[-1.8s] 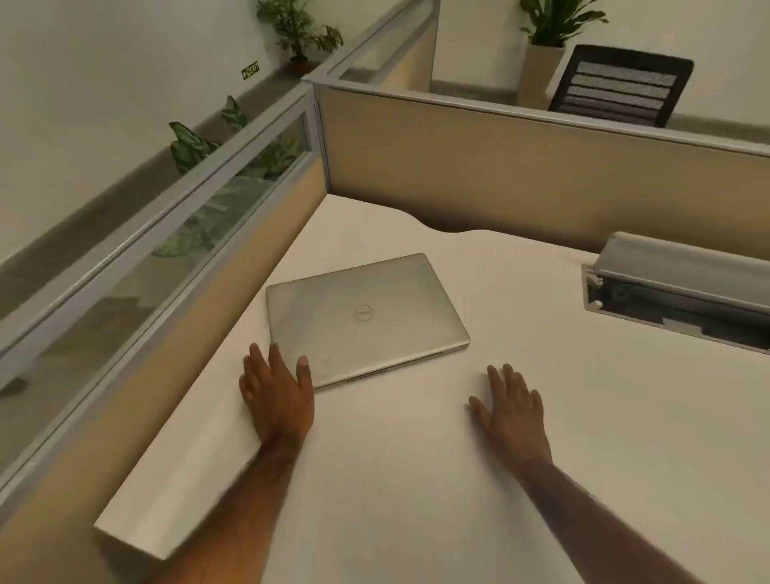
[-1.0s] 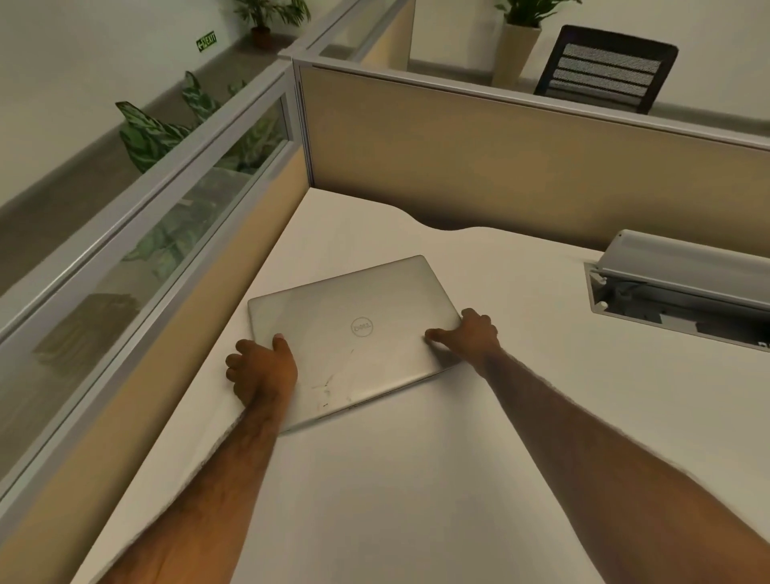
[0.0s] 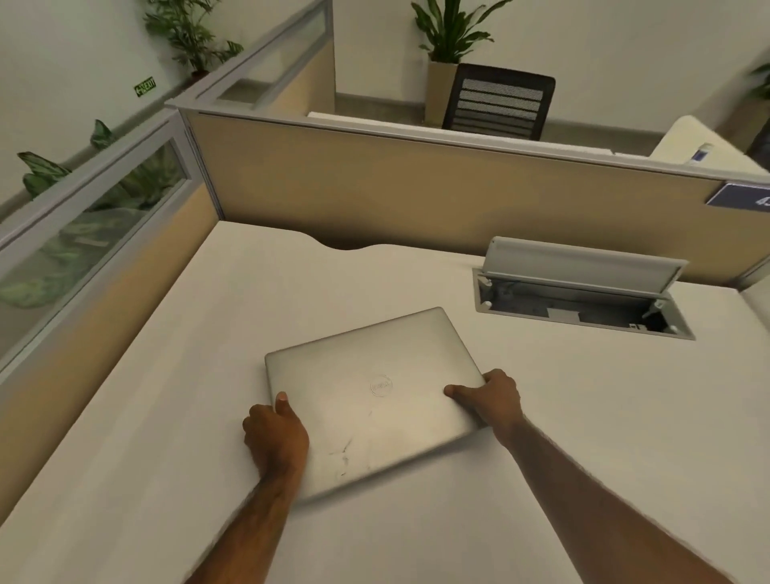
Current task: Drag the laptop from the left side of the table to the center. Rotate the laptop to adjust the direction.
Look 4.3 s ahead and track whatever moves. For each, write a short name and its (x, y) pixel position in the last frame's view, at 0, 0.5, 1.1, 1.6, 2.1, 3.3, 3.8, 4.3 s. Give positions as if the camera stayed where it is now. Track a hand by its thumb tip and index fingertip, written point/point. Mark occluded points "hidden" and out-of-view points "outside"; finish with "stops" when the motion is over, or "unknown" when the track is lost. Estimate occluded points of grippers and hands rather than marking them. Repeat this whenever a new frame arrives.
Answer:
silver Dell laptop: (380, 388) (482, 419) (507, 439) (504, 436) (501, 436) (504, 434) (504, 434) (509, 424)
left hand: (278, 394)/(271, 417) (377, 423)/(363, 444) (399, 443)/(382, 466) (403, 444)/(382, 462) (404, 448)/(383, 458) (483, 374)/(462, 362) (477, 375)/(463, 364) (471, 364)/(457, 359)
right hand: (444, 388)/(477, 384) (544, 423)/(571, 417) (568, 439)/(587, 436) (566, 440)/(587, 434) (563, 441)/(586, 431) (540, 478)/(543, 497) (541, 485)/(536, 494) (557, 488)/(553, 478)

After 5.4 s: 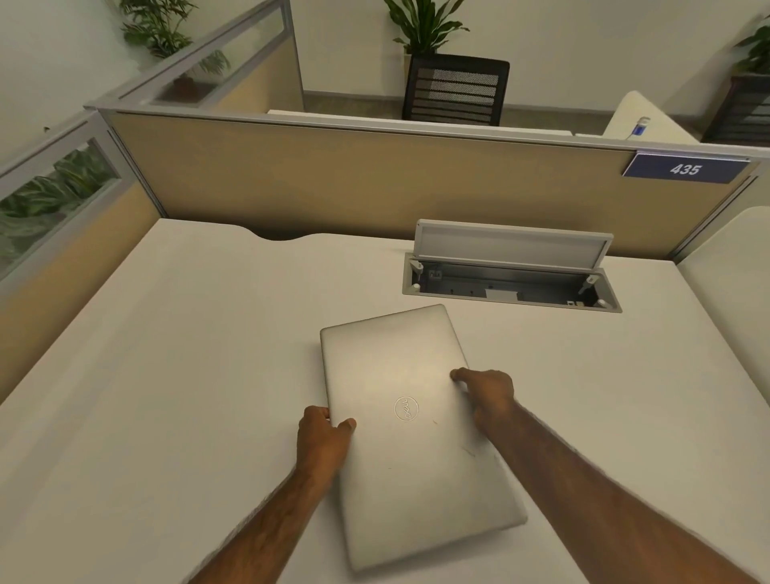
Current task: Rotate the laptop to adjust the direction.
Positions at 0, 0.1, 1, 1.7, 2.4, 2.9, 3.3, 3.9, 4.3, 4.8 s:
silver Dell laptop: (407, 411) (407, 409) (397, 419) (401, 414) (401, 417) (401, 417) (401, 416) (401, 416) (407, 418) (391, 405)
left hand: (352, 419)/(333, 418) (352, 427)/(334, 427) (360, 473)/(339, 476) (377, 464)/(358, 474) (366, 479)/(357, 480) (337, 400)/(323, 376) (337, 373)/(321, 360) (343, 365)/(324, 357) (344, 363)/(328, 365) (311, 375)/(293, 383)
right hand: (450, 374)/(464, 383) (444, 368)/(459, 377) (409, 365)/(431, 363) (411, 363)/(424, 363) (418, 366)/(423, 367) (510, 426)/(522, 419) (479, 463)/(501, 463) (475, 461)/(498, 471) (485, 459)/(513, 462) (476, 418)/(500, 410)

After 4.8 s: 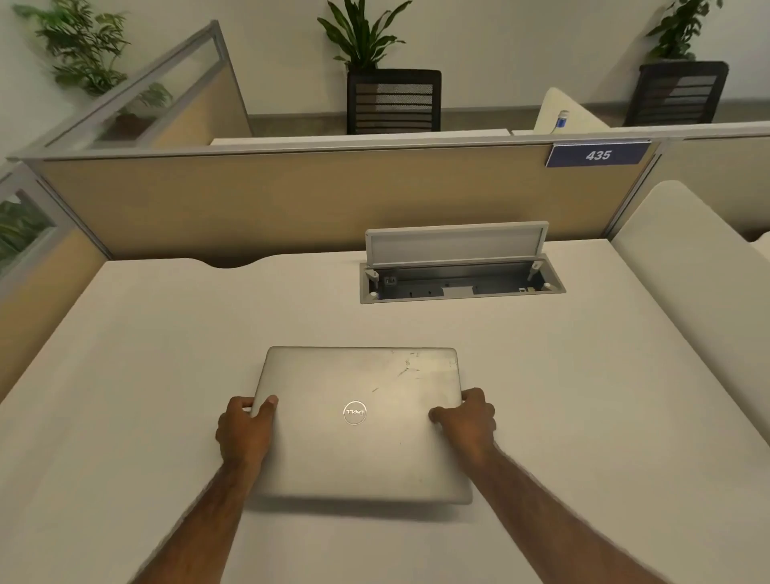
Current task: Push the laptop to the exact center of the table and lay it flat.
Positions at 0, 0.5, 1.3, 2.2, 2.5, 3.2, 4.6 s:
silver Dell laptop: (355, 413) (334, 421) (336, 417) (338, 418) stops
left hand: (273, 397)/(257, 407) (249, 416)/(233, 423) (250, 416)/(233, 421) (255, 423)/(237, 424) (261, 421)/(244, 419) (265, 424)/(240, 419) (322, 469)/(301, 425)
right hand: (435, 412)/(459, 401) (407, 407)/(432, 397) (409, 405)/(429, 400) (411, 406)/(430, 398) (419, 406)/(435, 399) (421, 405)/(436, 398) (352, 471)/(372, 431)

